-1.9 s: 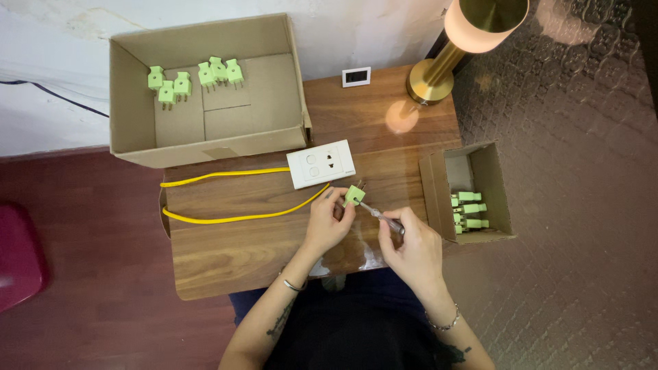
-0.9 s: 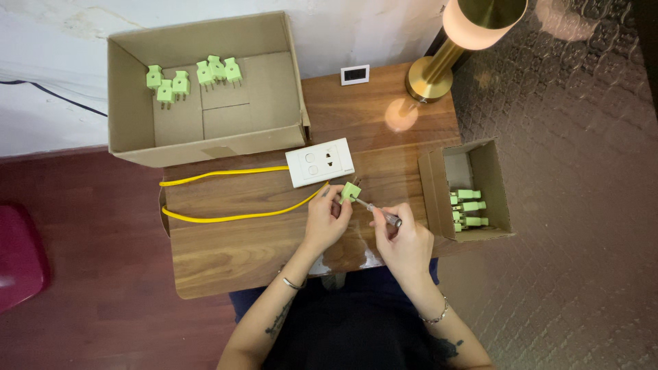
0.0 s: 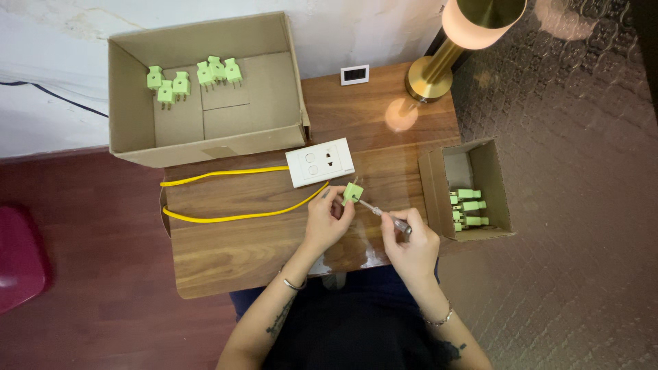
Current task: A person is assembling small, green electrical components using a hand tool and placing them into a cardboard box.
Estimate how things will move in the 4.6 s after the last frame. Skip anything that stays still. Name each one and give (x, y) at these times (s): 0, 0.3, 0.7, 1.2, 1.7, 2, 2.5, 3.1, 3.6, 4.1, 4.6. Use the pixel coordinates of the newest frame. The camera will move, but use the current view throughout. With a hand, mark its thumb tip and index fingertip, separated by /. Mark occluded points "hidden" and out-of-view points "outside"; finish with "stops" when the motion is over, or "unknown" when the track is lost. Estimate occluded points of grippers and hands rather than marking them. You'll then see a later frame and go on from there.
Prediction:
clear-handled screwdriver: (385, 216) (395, 204) (382, 164) stops
green two-pin plug: (353, 192) (352, 191) (351, 191) (358, 193) (474, 197) hidden hidden hidden hidden hidden hidden
left hand: (350, 203)/(350, 194) (348, 201)/(349, 193) (350, 202)/(348, 193) (356, 205)/(354, 193) (463, 208)/(460, 195) (487, 184)/(480, 189) (452, 194)/(455, 192) (458, 199)/(458, 198) (462, 195)/(462, 195) stops
right hand: (384, 217)/(390, 221) (397, 210)/(402, 209) (382, 174)/(390, 172) stops

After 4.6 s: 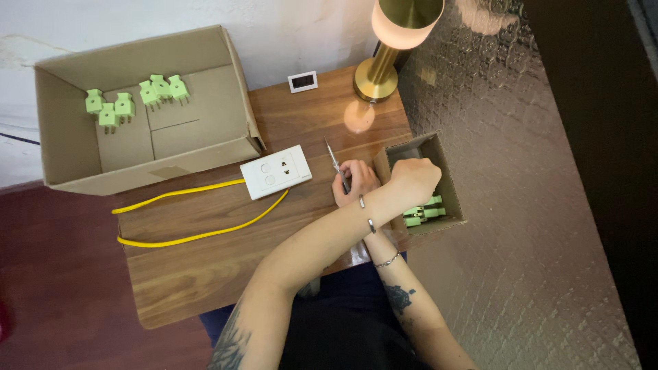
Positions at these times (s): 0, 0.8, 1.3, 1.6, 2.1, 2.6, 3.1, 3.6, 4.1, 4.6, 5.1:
green two-pin plug: (178, 88) (178, 88) (178, 88) (178, 88) hidden hidden hidden (195, 72) (292, 184) (305, 202) (307, 204)
left hand: (423, 187)/(421, 189) (421, 186)/(422, 190) (429, 192)/(434, 188) (363, 165)/(369, 156) (165, 93)/(169, 93) (179, 87)/(173, 79) (180, 86)/(175, 76) (199, 87)/(189, 67) (288, 198)/(292, 173) (306, 215)/(304, 195) (312, 212)/(304, 197)

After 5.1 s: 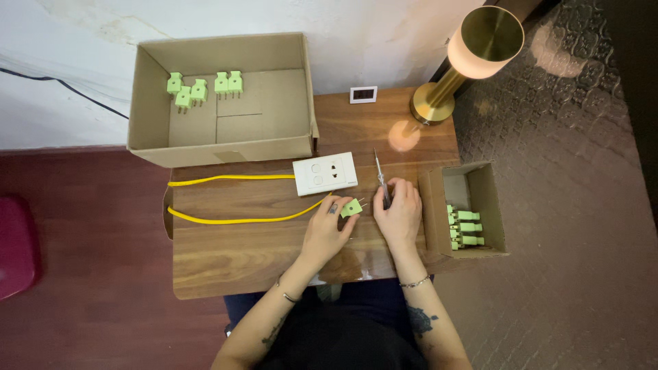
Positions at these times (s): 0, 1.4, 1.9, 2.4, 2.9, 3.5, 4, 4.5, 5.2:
clear-handled screwdriver: (381, 179) (370, 196) (365, 196) (361, 196) (355, 200) (359, 203) (358, 201) (358, 204) (357, 209)
right hand: (381, 191)/(389, 186) (358, 196)/(369, 194) (354, 198)/(362, 193) (349, 197)/(356, 192) (344, 203)/(345, 199) (353, 208)/(353, 196) (354, 202)/(355, 196) (346, 210)/(355, 197) (346, 214)/(353, 204)

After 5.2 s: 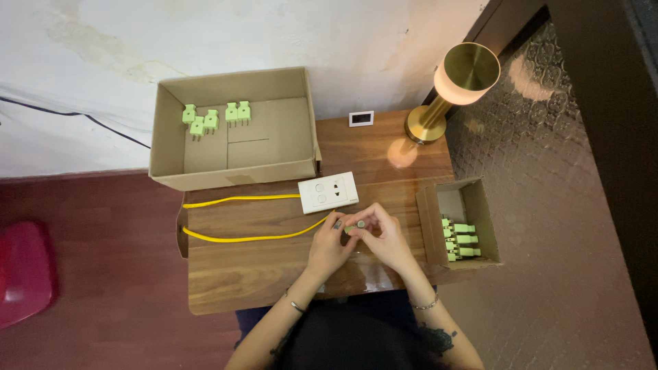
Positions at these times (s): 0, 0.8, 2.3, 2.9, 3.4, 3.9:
right hand: (348, 230)/(355, 220) (352, 227)/(356, 217) (348, 228)/(354, 217) (349, 231)/(354, 203) (351, 229)/(356, 219) (349, 232)/(352, 206)

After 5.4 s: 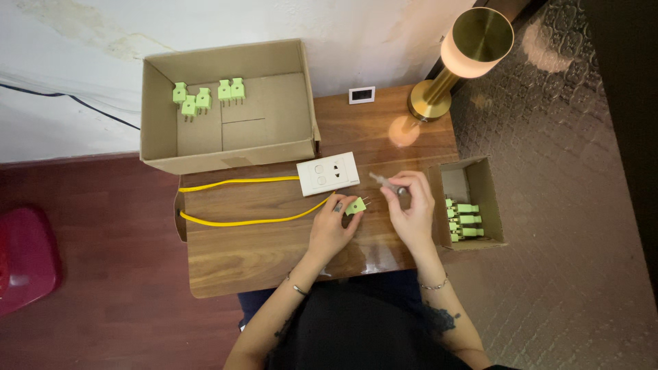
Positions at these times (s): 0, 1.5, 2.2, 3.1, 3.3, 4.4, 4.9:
green plug cover: hidden hidden hidden hidden (354, 216) (360, 198) (359, 198)
left hand: (360, 215)/(356, 200) (356, 226)/(354, 209) (350, 229)/(348, 213) stops
right hand: (382, 187)/(390, 183) (375, 199)/(367, 195) (357, 227)/(357, 210) (357, 226)/(357, 210) (359, 224)/(359, 210) (368, 203)/(366, 197) (367, 203)/(359, 197)

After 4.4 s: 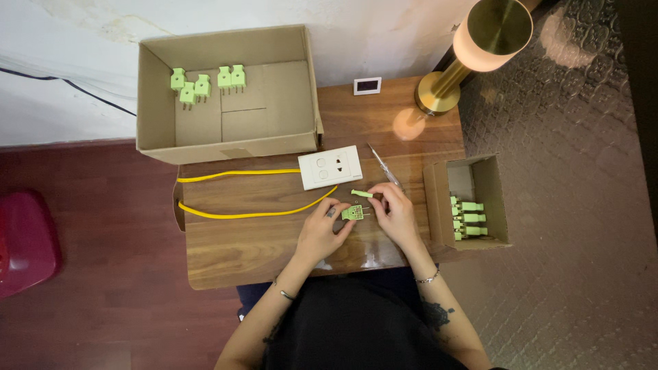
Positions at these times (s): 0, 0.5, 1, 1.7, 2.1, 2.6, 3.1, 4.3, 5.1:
right hand: (370, 199)/(369, 193) (369, 199)/(362, 192) (368, 201)/(363, 194) (376, 198)/(372, 195) (374, 206)/(369, 201) (370, 208)/(368, 207) (371, 208)/(368, 208) (381, 204)/(381, 202) (367, 218)/(366, 213)

